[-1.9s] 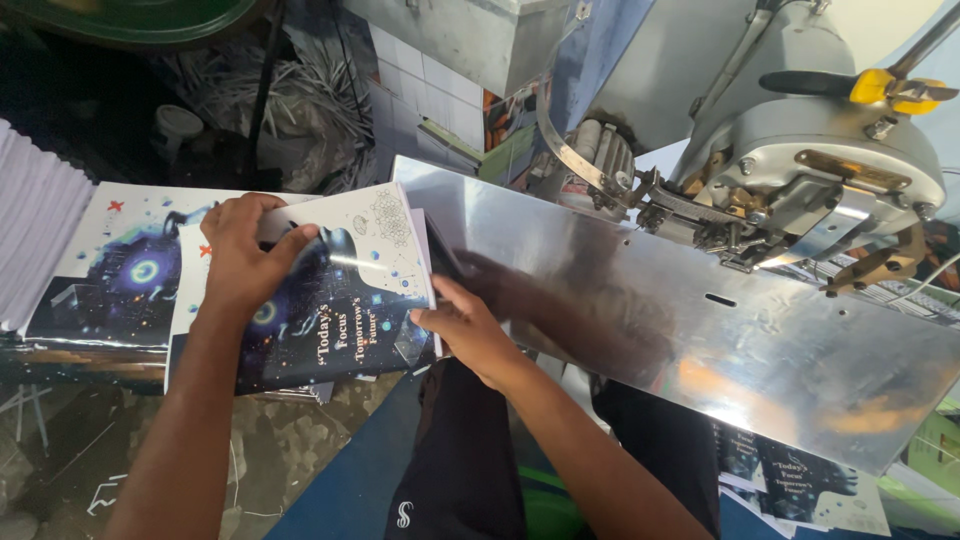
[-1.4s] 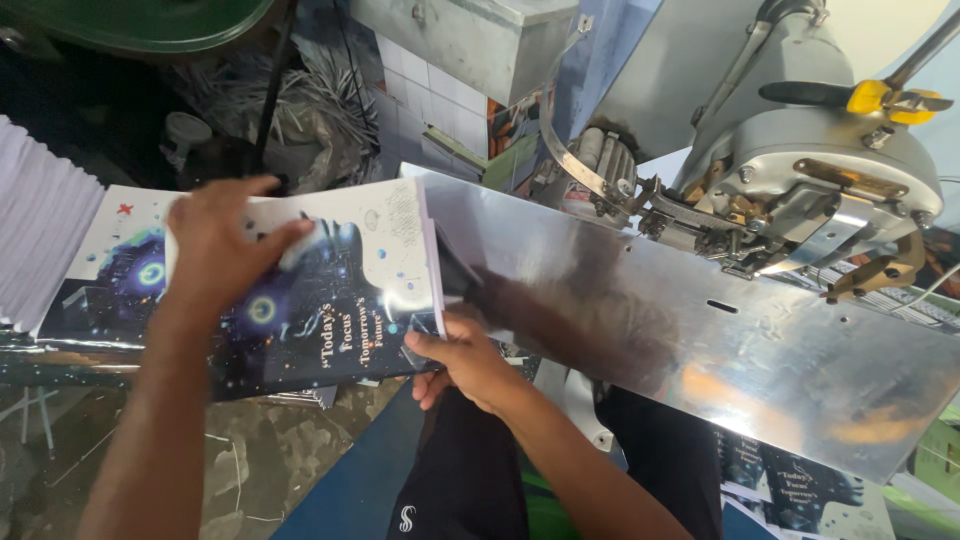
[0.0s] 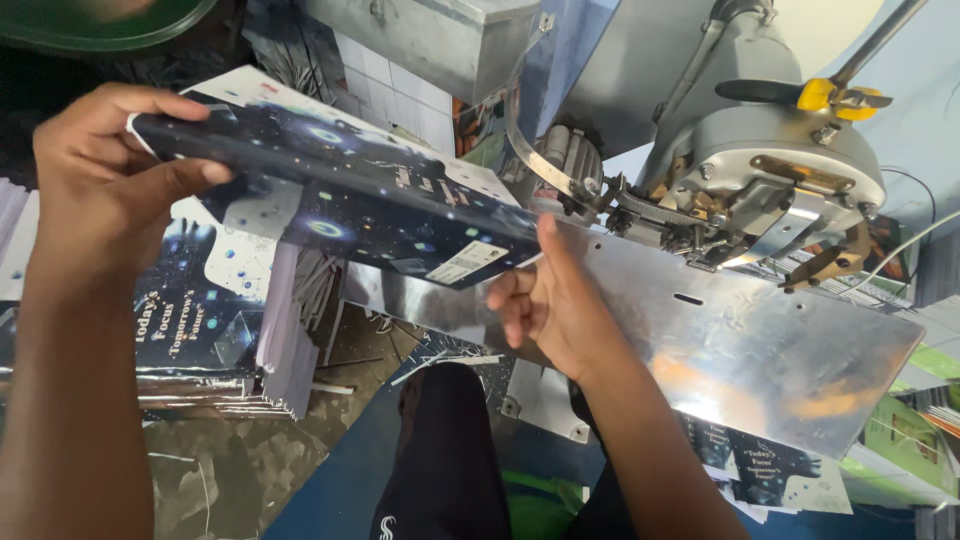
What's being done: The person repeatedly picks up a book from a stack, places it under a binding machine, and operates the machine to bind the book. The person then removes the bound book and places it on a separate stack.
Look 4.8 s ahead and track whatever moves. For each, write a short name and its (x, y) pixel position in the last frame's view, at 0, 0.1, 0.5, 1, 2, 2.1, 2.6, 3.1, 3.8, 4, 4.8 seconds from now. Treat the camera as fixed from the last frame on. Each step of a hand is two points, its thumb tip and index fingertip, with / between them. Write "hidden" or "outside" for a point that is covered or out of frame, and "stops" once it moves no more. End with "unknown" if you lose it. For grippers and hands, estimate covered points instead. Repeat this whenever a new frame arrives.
notebook with dark blue and white face cover: (345, 187) (343, 183) (335, 186) (382, 207) (446, 259) (453, 261) (463, 267) (466, 271) (523, 285) (540, 290) (593, 307)
left hand: (220, 165)/(200, 118) (219, 152)/(198, 102) (200, 140)/(179, 93) (285, 131)/(281, 93) (388, 183)/(368, 164) (391, 188)/(368, 171) (401, 194)/(374, 177) (402, 202)/(384, 162) (461, 216)/(442, 173) (479, 223)/(463, 180) (529, 239)/(514, 197)
right hand: (555, 224)/(494, 253) (550, 232)/(508, 261) (504, 268)/(479, 244) (515, 242)/(501, 225) (554, 241)/(551, 252) (556, 241)/(553, 252) (563, 246)/(560, 259) (566, 249)/(570, 265) (627, 265)/(631, 288) (647, 272)/(653, 298) (700, 291)/(743, 261)

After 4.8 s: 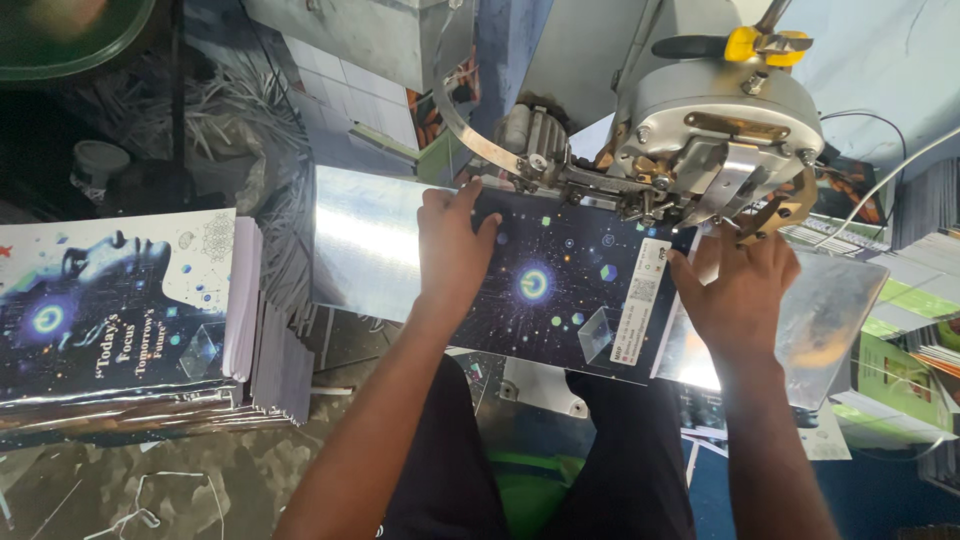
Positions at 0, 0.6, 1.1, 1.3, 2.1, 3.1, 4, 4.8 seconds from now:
notebook with dark blue and white face cover: (567, 285) (581, 287) (581, 289) (582, 289) (633, 306) (655, 313) (721, 328) (728, 327)
left hand: (495, 222)/(476, 181) (516, 224)/(496, 182) (515, 228)/(496, 184) (516, 226)/(482, 184) (553, 266)/(551, 226) (577, 273)/(575, 233) (634, 293)/(635, 248) (638, 292)/(641, 249)
right hand: (673, 258)/(713, 223) (693, 266)/(704, 222) (693, 266)/(704, 226) (695, 267)/(705, 226) (749, 284)/(768, 252) (763, 280)/(779, 255) (703, 273)/(728, 244) (707, 273)/(727, 244)

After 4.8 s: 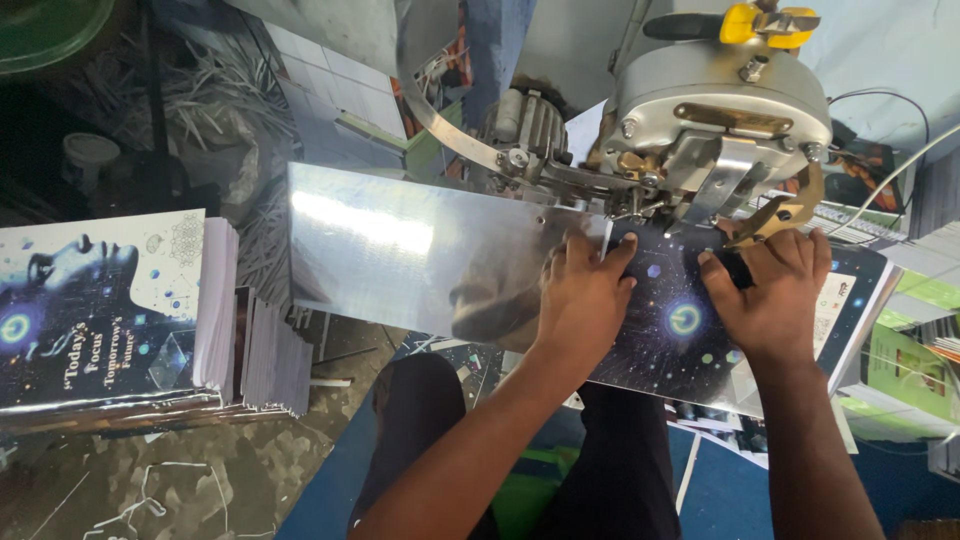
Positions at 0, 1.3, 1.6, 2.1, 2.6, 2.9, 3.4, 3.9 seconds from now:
notebook with dark blue and white face cover: (723, 320) (833, 329) (909, 347) outside outside (896, 391) (910, 395) outside
left hand: (630, 284)/(633, 239) (764, 354)/(712, 320) (907, 369)/(851, 405) outside (845, 325)/(862, 319) (818, 329)/(819, 341) (844, 349)/(824, 343) (806, 321)/(799, 322)
right hand: (702, 263)/(722, 233) (850, 336)/(877, 278) (934, 406)/(952, 347) outside outside (938, 513)/(939, 472) (921, 502)/(940, 474) outside

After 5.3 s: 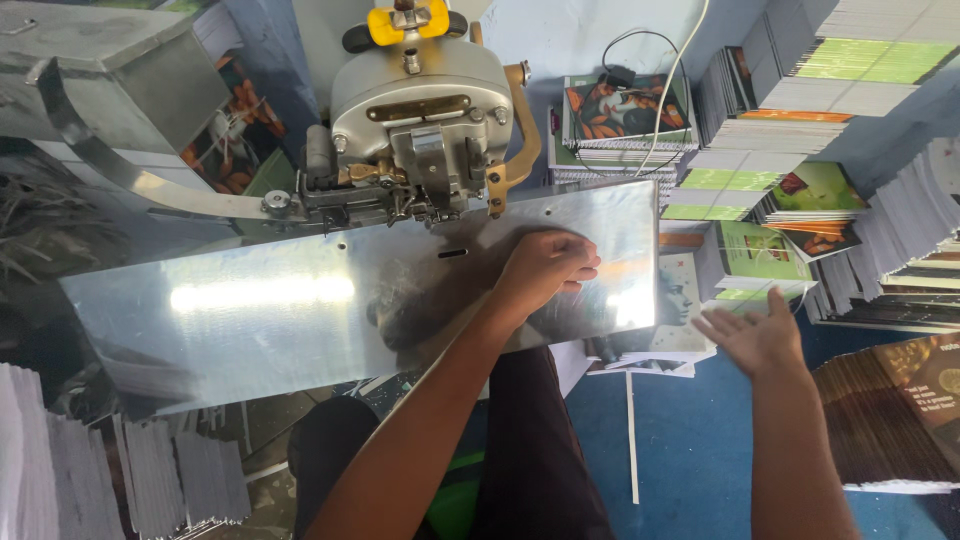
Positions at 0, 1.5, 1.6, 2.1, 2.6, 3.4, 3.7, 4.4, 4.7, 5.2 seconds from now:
notebook with dark blue and white face cover: outside outside outside outside outside outside outside (19, 480) (10, 478) outside
left hand: (589, 249)/(594, 253) (72, 490)/outside (70, 513)/outside outside outside/(4, 524) (106, 536)/(63, 495) (120, 522)/(84, 491) (57, 402)/(53, 372) (46, 398)/(36, 379) (9, 394)/outside
right hand: (777, 293)/(745, 315) (459, 267)/(489, 214) (460, 266)/(489, 212) (461, 265)/(490, 208) (446, 270)/(460, 226) (120, 469)/(139, 445) (157, 459)/(161, 415) (199, 437)/(202, 397) (190, 436)/(196, 384) (169, 461)/(171, 461)

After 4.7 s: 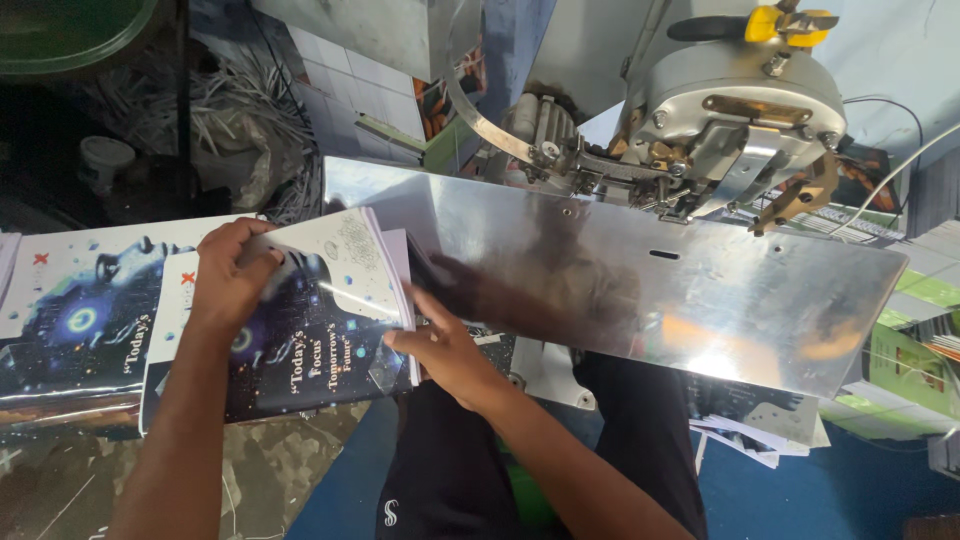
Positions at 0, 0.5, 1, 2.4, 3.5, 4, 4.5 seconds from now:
notebook with dark blue and white face cover: (282, 318) (277, 313) (280, 266) (275, 198) (395, 204) (410, 218) (431, 247)
left hand: (277, 256)/(274, 236) (259, 241)/(241, 225) (27, 286)/(48, 250) (107, 203)/(84, 175) (312, 115)/(313, 87) (336, 142)/(338, 111) (362, 178)/(329, 155)
right hand: (393, 339)/(396, 294) (387, 355)/(373, 354) (431, 301)/(413, 312) (475, 285)/(446, 256) (518, 205)/(502, 198) (515, 204)/(512, 218) (533, 210)/(528, 218)

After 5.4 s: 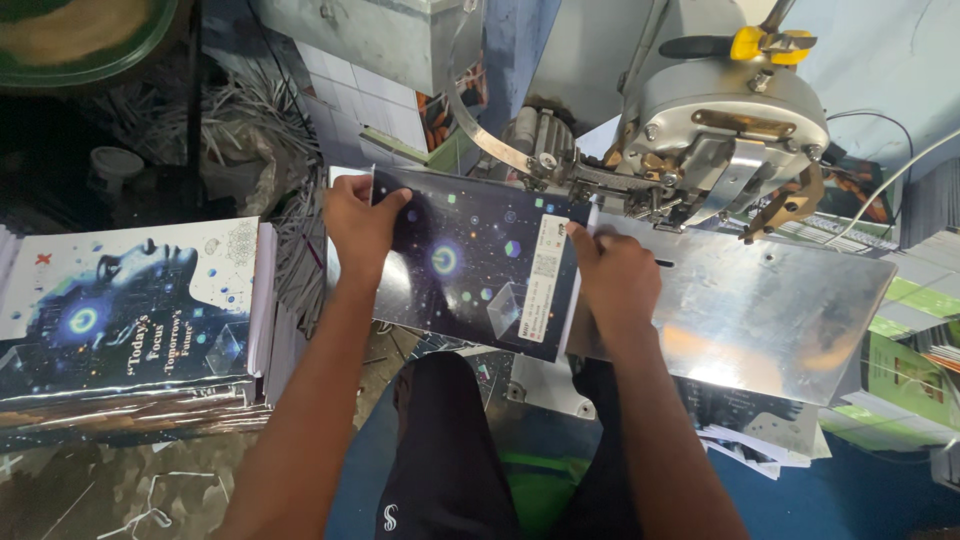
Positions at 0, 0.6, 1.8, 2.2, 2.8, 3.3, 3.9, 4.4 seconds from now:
notebook with dark blue and white face cover: (474, 262) (514, 269) (577, 281) (576, 284) (588, 289) (636, 298) (650, 303) (691, 314)
left hand: (406, 192)/(369, 183) (445, 201)/(410, 187) (514, 214)/(480, 174) (512, 219)/(485, 178) (523, 220)/(495, 181) (565, 240)/(554, 213) (580, 245)/(568, 219) (612, 257)/(604, 227)
right hand: (569, 227)/(590, 256) (614, 233)/(630, 267) (684, 255)/(699, 219) (685, 259)/(698, 223) (695, 263)/(708, 228) (750, 275)/(766, 241) (765, 277)/(780, 246) (686, 266)/(705, 230)

